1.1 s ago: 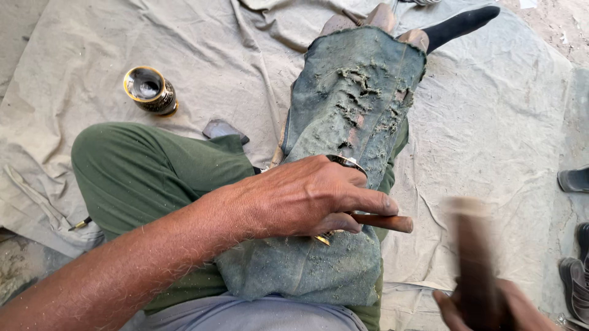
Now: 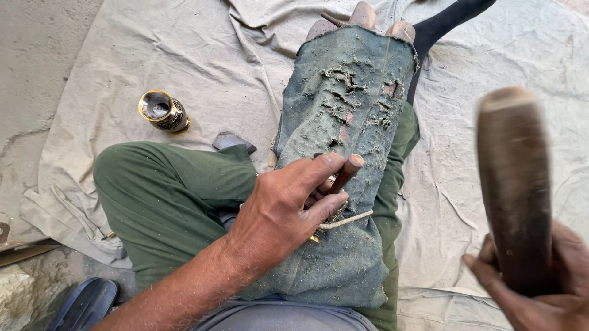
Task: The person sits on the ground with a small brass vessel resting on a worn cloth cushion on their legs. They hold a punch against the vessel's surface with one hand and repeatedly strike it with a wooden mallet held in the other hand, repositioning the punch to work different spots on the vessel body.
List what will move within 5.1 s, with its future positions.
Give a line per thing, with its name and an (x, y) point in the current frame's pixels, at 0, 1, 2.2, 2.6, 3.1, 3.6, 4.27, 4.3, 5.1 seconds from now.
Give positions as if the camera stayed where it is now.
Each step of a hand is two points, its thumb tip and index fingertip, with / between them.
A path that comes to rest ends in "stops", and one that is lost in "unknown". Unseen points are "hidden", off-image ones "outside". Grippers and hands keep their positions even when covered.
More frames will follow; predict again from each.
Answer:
dark wooden mallet: (517, 188) (512, 110) (410, 174) (538, 130) (543, 244) (432, 193) (445, 156) (495, 138) (472, 164)
wooden-handled punch: (343, 176) (355, 181) (356, 189) (353, 181) (341, 180) (353, 187) stops
left hand: (342, 202)/(346, 159) (345, 207)/(358, 166) (351, 212)/(368, 177) (345, 206)/(361, 165) (342, 206)/(347, 162) (343, 214)/(352, 171) (343, 209)/(351, 171) stops
right hand: (468, 257)/(501, 214) (448, 210)/(471, 149) (440, 221)/(459, 167) (464, 232)/(482, 225) (477, 238)/(510, 193) (456, 246)/(477, 190) (454, 229)/(475, 191) (455, 227)/(475, 198) (462, 243)/(488, 184)

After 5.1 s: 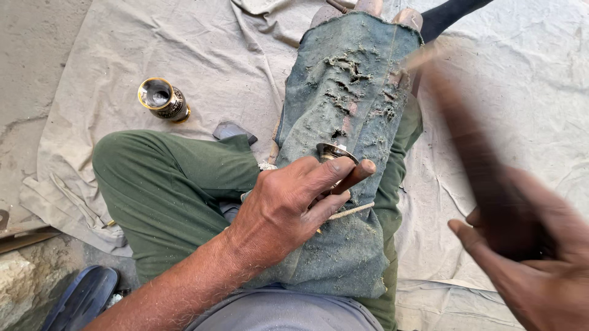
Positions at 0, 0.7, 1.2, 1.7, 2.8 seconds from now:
dark wooden mallet: (477, 156) (501, 165) (531, 156) (439, 200) (469, 201)
wooden-handled punch: (352, 178) (355, 182) (360, 186) (360, 193) (357, 175)
left hand: (343, 201)/(351, 162) (343, 206)/(358, 166) (346, 213)/(364, 172) (347, 216)/(366, 180) (345, 203)/(359, 160)
right hand: (463, 235)/(493, 177) (462, 239)/(488, 209) (465, 241)/(481, 202) (448, 245)/(475, 197) (484, 247)/(504, 215)

